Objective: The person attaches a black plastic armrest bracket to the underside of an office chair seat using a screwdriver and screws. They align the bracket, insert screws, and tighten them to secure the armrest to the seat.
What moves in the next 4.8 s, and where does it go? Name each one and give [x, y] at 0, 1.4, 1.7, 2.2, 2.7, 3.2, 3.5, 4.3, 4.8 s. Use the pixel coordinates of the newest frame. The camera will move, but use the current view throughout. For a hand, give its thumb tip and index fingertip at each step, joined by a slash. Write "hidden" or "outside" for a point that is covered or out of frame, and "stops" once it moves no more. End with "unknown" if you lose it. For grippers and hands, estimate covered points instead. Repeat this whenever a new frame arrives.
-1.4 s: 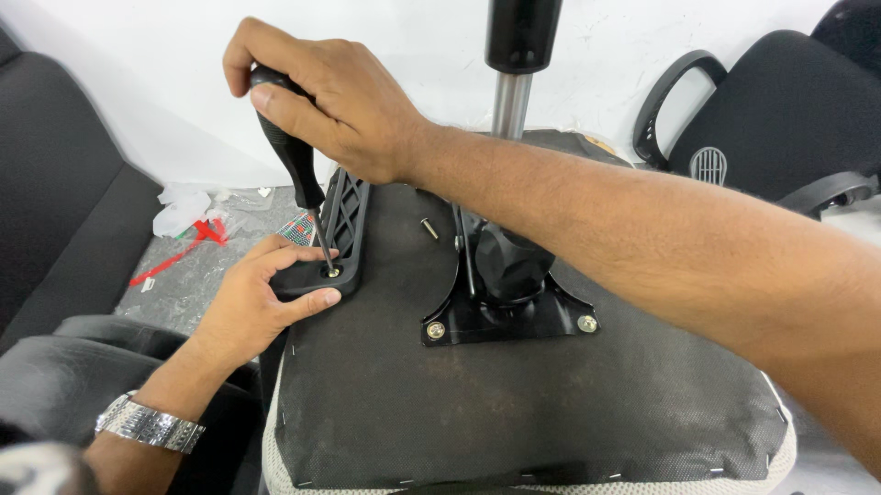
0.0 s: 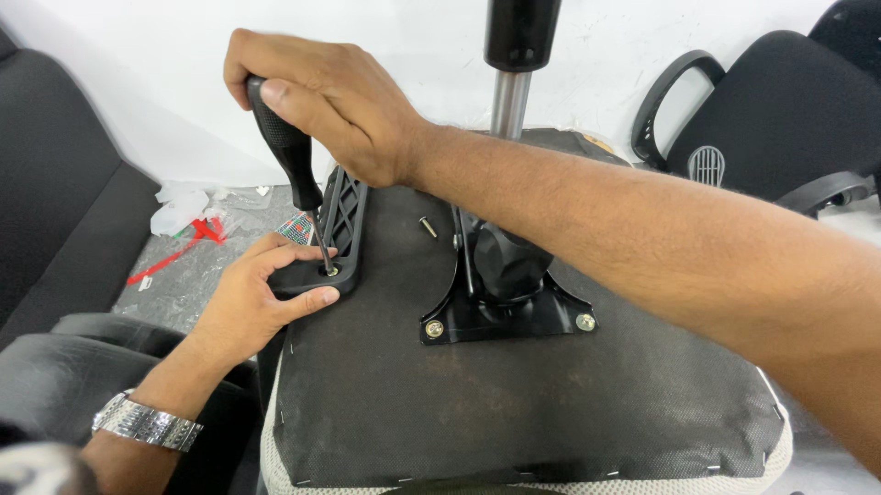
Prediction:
right hand: [273, 87]/[264, 106] [270, 84]/[272, 92] [269, 82]/[272, 98] [274, 88]/[277, 98] [269, 92]/[269, 100] [262, 91]/[268, 92] [279, 86]/[273, 95] [254, 109]/[258, 102] [267, 86]/[258, 102]

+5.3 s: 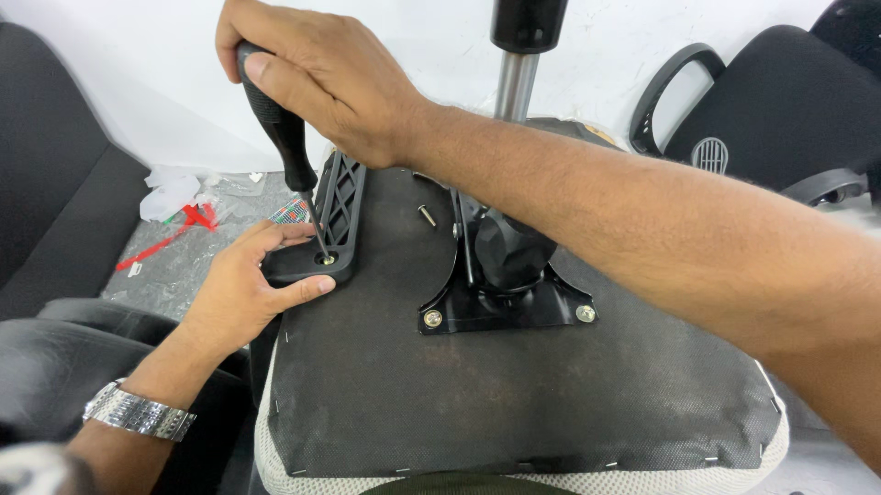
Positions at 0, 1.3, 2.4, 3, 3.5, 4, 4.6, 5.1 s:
left hand: [329, 285]/[314, 230] [330, 285]/[314, 231] [329, 286]/[324, 247] stops
right hand: [261, 64]/[250, 80] [252, 66]/[255, 73] [272, 78]/[253, 65] [278, 76]/[259, 63] [248, 67]/[241, 77] [238, 78]/[246, 60] [254, 70]/[264, 66] [262, 69]/[264, 63]

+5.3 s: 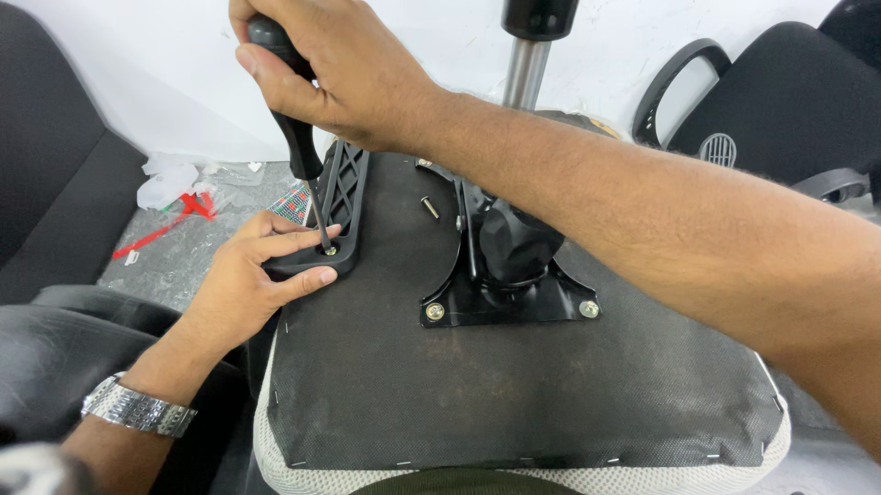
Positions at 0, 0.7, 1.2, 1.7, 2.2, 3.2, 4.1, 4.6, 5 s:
black-handled screwdriver: [297, 138] [288, 146] [282, 151] [282, 144] [285, 139] [328, 89] [364, 54] [350, 56] [376, 11]
left hand: [331, 282]/[332, 241] [331, 280]/[332, 242] [330, 282]/[332, 243] [331, 282]/[331, 244] [333, 284]/[332, 244] [335, 224]/[324, 221] [401, 165]/[400, 174] [393, 162]/[400, 162] [400, 168]/[406, 166]
right hand: [262, 59]/[269, 54] [241, 77]/[247, 67] [214, 95]/[235, 77] [248, 56]/[234, 64] [218, 77]/[243, 56] [300, 7]/[340, 52] outside/[375, 5] [312, 25]/[353, 0] outside

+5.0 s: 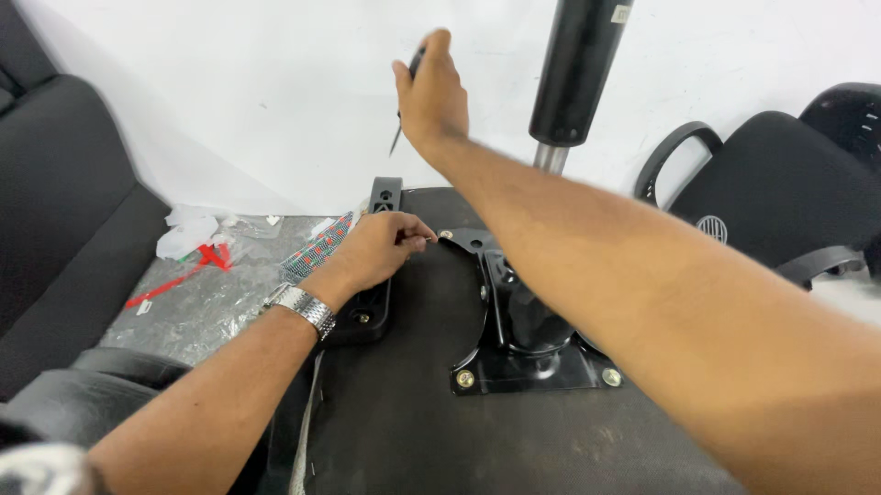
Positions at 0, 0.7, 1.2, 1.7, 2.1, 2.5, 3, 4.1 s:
black-handled screwdriver: [406, 104] [403, 123] [401, 122] [407, 134] [422, 164] [415, 203] [416, 200] [412, 209]
left hand: [420, 241]/[426, 238] [385, 191]/[379, 188] [391, 189]/[385, 187] [385, 188]/[377, 196] [385, 188]/[378, 199] [385, 191]/[381, 196] [385, 190]/[379, 192] [372, 191]/[374, 192]
right hand: [391, 58]/[419, 43] [403, 72]/[429, 59] [404, 70]/[432, 61] [399, 86]/[424, 76] [386, 132]/[407, 133] [376, 186]/[389, 188] [375, 183]/[389, 191] [368, 189]/[375, 199]

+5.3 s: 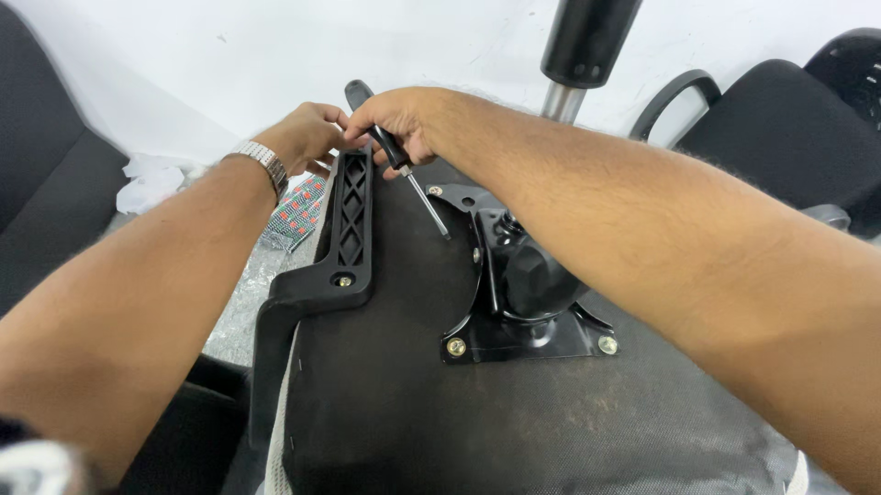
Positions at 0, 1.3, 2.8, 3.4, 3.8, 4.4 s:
black-handled screwdriver: [396, 157] [377, 63] [347, 53] stops
right hand: [346, 131]/[357, 145] outside/[366, 5] outside/[352, 22] outside/[358, 24] outside/[357, 21] outside/[355, 19]

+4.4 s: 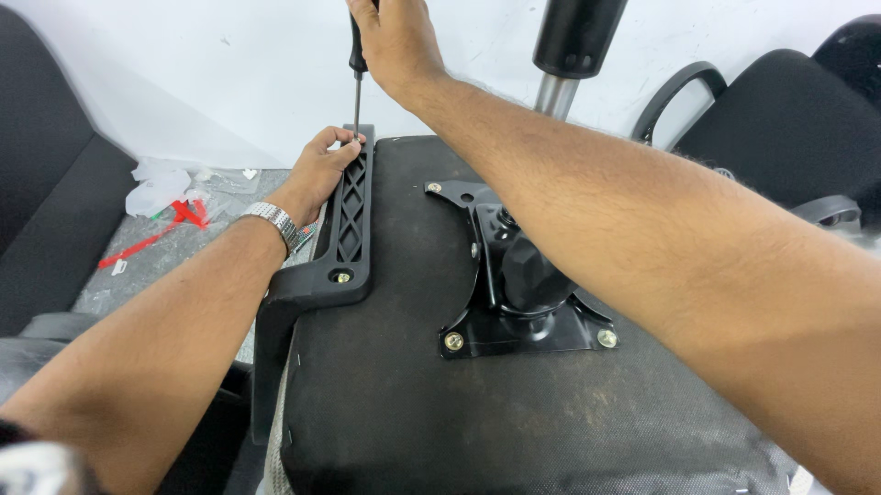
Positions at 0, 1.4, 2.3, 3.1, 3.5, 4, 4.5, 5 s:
black-handled screwdriver: [358, 60] [357, 50] [359, 76] [365, 64] [337, 43] [328, 42] [335, 46] [350, 45]
brass screw: [355, 138] [356, 146] [356, 167] [355, 154] [349, 141] [346, 137] [356, 139] [353, 145]
left hand: [356, 144]/[363, 144] [364, 151]/[368, 142] [362, 176]/[366, 171] [361, 165]/[362, 154] [356, 150]/[359, 136] [353, 152]/[354, 136] [361, 157]/[356, 140] [360, 157]/[357, 141]
right hand: outside/[362, 24] outside [358, 7]/outside outside outside outside outside outside

